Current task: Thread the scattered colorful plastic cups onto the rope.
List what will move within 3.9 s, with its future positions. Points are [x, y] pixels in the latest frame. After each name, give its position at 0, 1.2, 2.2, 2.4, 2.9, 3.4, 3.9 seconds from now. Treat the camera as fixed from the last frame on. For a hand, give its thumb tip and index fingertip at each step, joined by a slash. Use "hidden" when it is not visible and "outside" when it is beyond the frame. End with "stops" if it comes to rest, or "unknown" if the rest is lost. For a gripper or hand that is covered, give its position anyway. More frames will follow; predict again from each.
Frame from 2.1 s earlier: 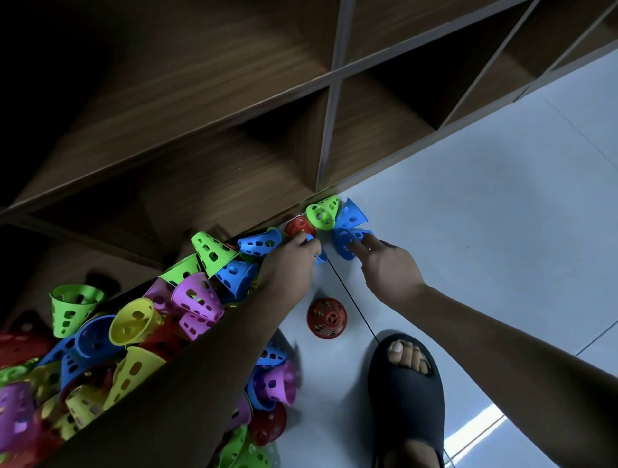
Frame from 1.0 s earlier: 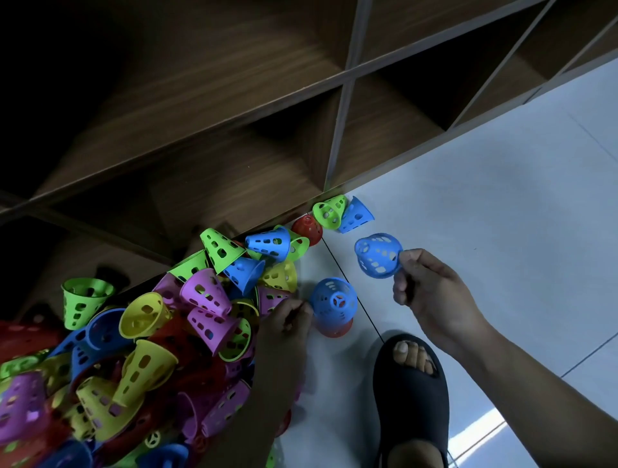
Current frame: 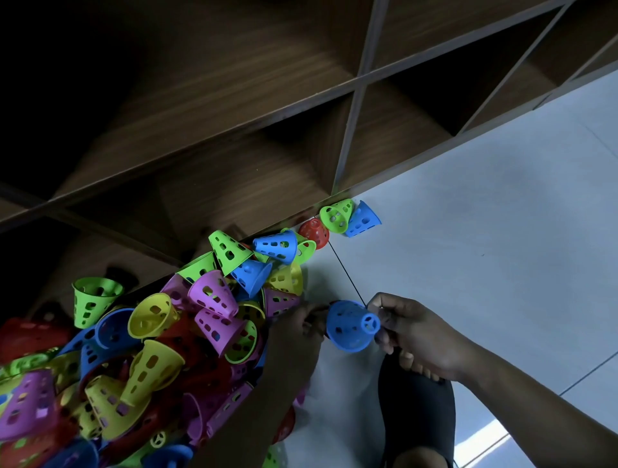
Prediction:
blue perforated plastic cup: [277, 247] [280, 247] [325, 313] [338, 314] hidden hidden hidden
blue perforated plastic cup: [362, 220] [360, 224] [369, 294] [379, 283] [353, 317] [337, 325] [337, 325]
blue perforated plastic cup: [252, 277] [252, 277] [252, 277] [252, 277] [252, 277] [268, 273] [268, 271]
left hand: [320, 315]/[333, 307] [272, 250]/[266, 232] [321, 317]/[311, 290] [336, 321]/[324, 292] [352, 335]/[337, 300] [267, 282]/[259, 257] [259, 265]/[253, 242]
right hand: [373, 313]/[378, 330] [377, 238]/[370, 230] [398, 288]/[384, 282] [409, 281]/[394, 274] [380, 307]/[368, 304] [371, 282]/[360, 277] [349, 241]/[348, 212]

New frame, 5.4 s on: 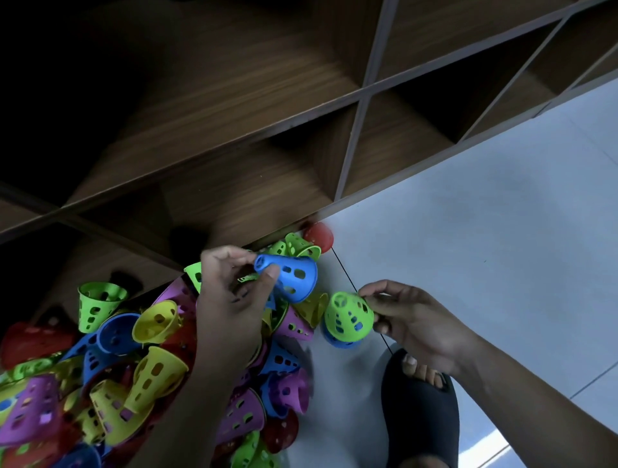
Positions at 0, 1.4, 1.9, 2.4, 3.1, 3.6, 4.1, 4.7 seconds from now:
blue perforated plastic cup: [289, 276] [342, 326] [342, 326] [342, 326] hidden hidden hidden hidden
red perforated plastic cup: [319, 236] [318, 236] [335, 257] [358, 283] [344, 332] hidden hidden hidden
green perforated plastic cup: [303, 248] [304, 252] [306, 262] [295, 276] [333, 297] [343, 331] [353, 296] [344, 290]
left hand: [274, 273]/[251, 262] [311, 273]/[306, 255] [304, 280]/[292, 253] [281, 293]/[279, 282] [300, 299]/[312, 323] [314, 322]/[316, 342] [302, 301]/[298, 289] [285, 291]/[285, 283]
right hand: [369, 303]/[360, 298] [347, 249]/[317, 231] [355, 259]/[339, 246] [381, 272]/[382, 260] [347, 347]/[348, 317] [343, 362]/[344, 309] [345, 323]/[358, 284] [323, 344]/[311, 324]

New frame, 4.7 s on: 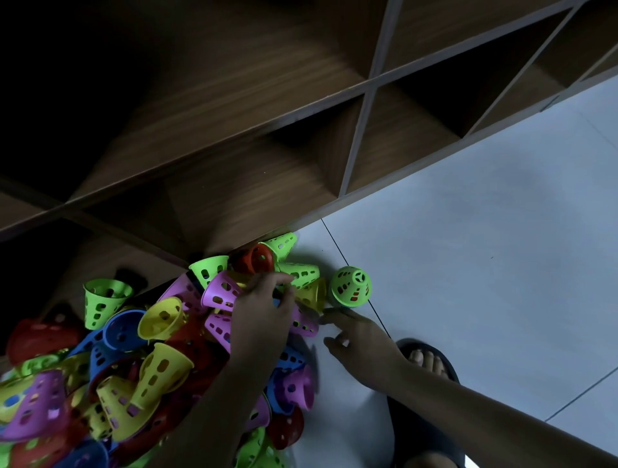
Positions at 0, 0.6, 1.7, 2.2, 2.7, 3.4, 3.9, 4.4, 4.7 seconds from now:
green perforated plastic cup: [298, 275] [277, 261] [352, 289] [346, 286] [330, 253] [330, 263] hidden hidden hidden
yellow perforated plastic cup: [311, 295] [296, 302] hidden hidden hidden hidden hidden hidden hidden
green perforated plastic cup: [281, 246] [281, 246] [281, 246] [284, 244] [299, 239] [353, 242] [333, 250] stops
pink cup with green cup inside: [304, 322] [304, 322] [304, 322] [304, 322] [304, 322] [297, 331] [312, 333] [325, 267] [335, 241]
pink perforated plastic cup: [221, 293] [221, 293] [221, 293] [221, 293] [221, 293] [221, 293] [221, 293] [246, 286] [237, 289]
left hand: [290, 287]/[289, 279] [250, 275]/[254, 270] [325, 294]/[327, 283] [295, 269]/[287, 250] [275, 245]/[280, 240] [323, 235]/[322, 219] [311, 253]/[311, 240] [246, 277]/[238, 267] [228, 283]/[220, 272]
right hand: [328, 340]/[316, 320] [324, 321]/[314, 306] [371, 307]/[370, 302] [351, 327]/[353, 309] [341, 299]/[342, 268] [321, 326]/[283, 322] [322, 325]/[320, 321] [353, 266]/[349, 269] [361, 244]/[356, 248]

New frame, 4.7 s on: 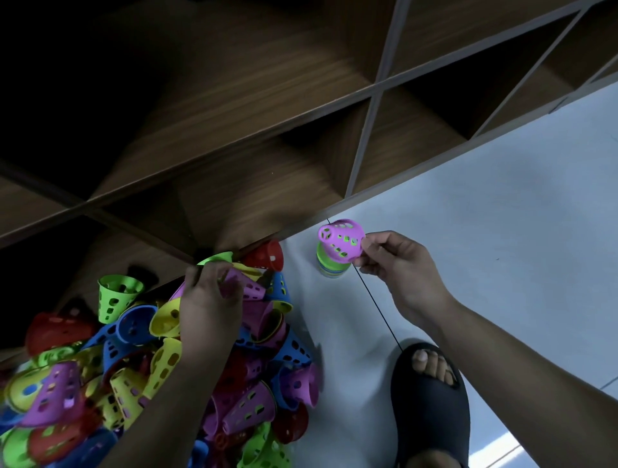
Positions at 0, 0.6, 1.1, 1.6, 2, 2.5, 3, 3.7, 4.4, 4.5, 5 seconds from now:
pink perforated plastic cup: [245, 286] [248, 289] [238, 282] [266, 246] [303, 226] [318, 231] [332, 259] hidden hidden hidden hidden
pink cup with nested cups inside: [259, 319] [259, 319] [261, 314] [298, 292] [338, 249] [352, 231] [344, 235] [337, 248] [337, 248] [337, 248] hidden
blue cup with red cup inside: [292, 351] [292, 351] [292, 351] [292, 351] [292, 351] [292, 351] [292, 351] [300, 350] [305, 324] [308, 305] [337, 246]
blue cup with yellow cup inside: [279, 291] [279, 291] [279, 291] [279, 291] [279, 291] hidden hidden [293, 290] [289, 285] [284, 275] [285, 216]
left hand: [236, 281]/[229, 269] [234, 282]/[231, 277] [217, 278]/[217, 269] [242, 251]/[242, 245] [275, 233]/[278, 227] [307, 244]/[309, 227] [306, 250]/[303, 242] [291, 297]/[285, 287] [272, 280]/[270, 278] [267, 272]/[265, 268] [271, 236]/[265, 232]
right hand: [366, 244]/[361, 248] [307, 328]/[298, 325] [294, 331]/[281, 323] [328, 283]/[326, 281] [371, 252]/[363, 259] [384, 238]/[374, 250] [370, 244]/[363, 254] [310, 349]/[292, 335] [326, 308]/[329, 310] [335, 291]/[336, 295] [367, 250]/[362, 256]

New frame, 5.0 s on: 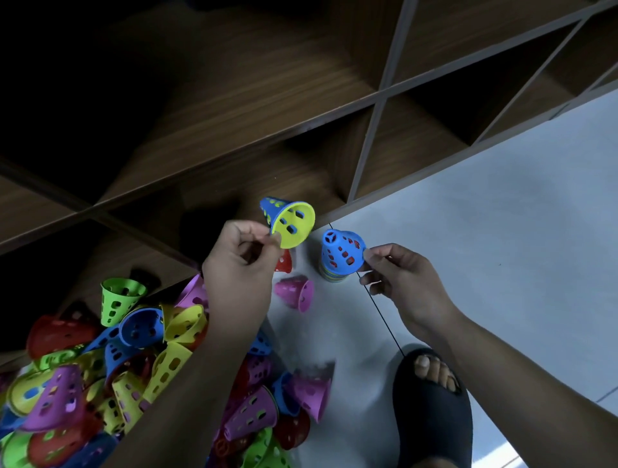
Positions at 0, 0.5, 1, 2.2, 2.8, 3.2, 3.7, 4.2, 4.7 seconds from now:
blue cup with yellow cup inside: [289, 221] [348, 246] [349, 229] [340, 251] [340, 251] hidden hidden hidden hidden
pink perforated plastic cup: [311, 396] [311, 396] [311, 396] [307, 398] [314, 310] [342, 247] [341, 250] hidden hidden
pink perforated plastic cup: [295, 292] [295, 292] [295, 292] [304, 283] [297, 284] [308, 269] [313, 220] [339, 247] [339, 249]
left hand: [275, 240]/[269, 237] [309, 258]/[310, 253] [312, 247]/[314, 243] [293, 300]/[306, 280] [296, 288]/[292, 282] [288, 264]/[286, 265] [283, 229]/[290, 234] [310, 246]/[315, 248] [278, 272]/[272, 256]
right hand: [370, 255]/[364, 261] [371, 262]/[366, 269] [355, 247]/[362, 237] [325, 397]/[317, 394] [343, 310]/[341, 299] [370, 256]/[366, 253] [361, 275]/[362, 272] [353, 290]/[350, 281] [349, 293]/[345, 281]

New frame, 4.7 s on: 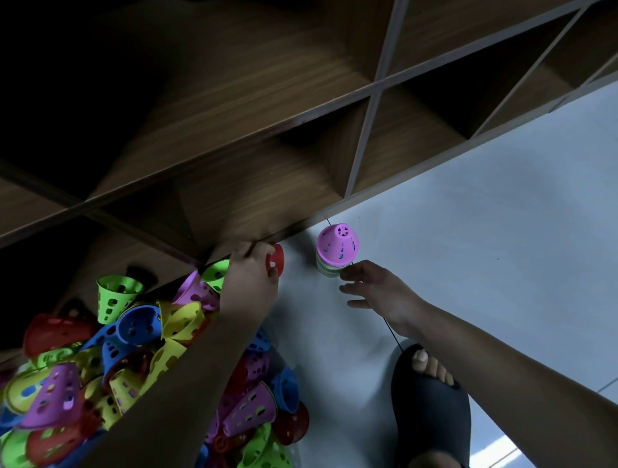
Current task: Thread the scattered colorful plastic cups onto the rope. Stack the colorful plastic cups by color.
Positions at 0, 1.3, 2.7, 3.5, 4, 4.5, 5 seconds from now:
red perforated plastic cup: [273, 259] [309, 259] [328, 216] [324, 223] stops
left hand: [275, 268]/[270, 251] [305, 270]/[297, 266] [292, 239]/[298, 238] outside outside outside outside
right hand: [347, 288]/[343, 277] [344, 285]/[330, 259] [347, 247]/[343, 214] outside outside outside outside

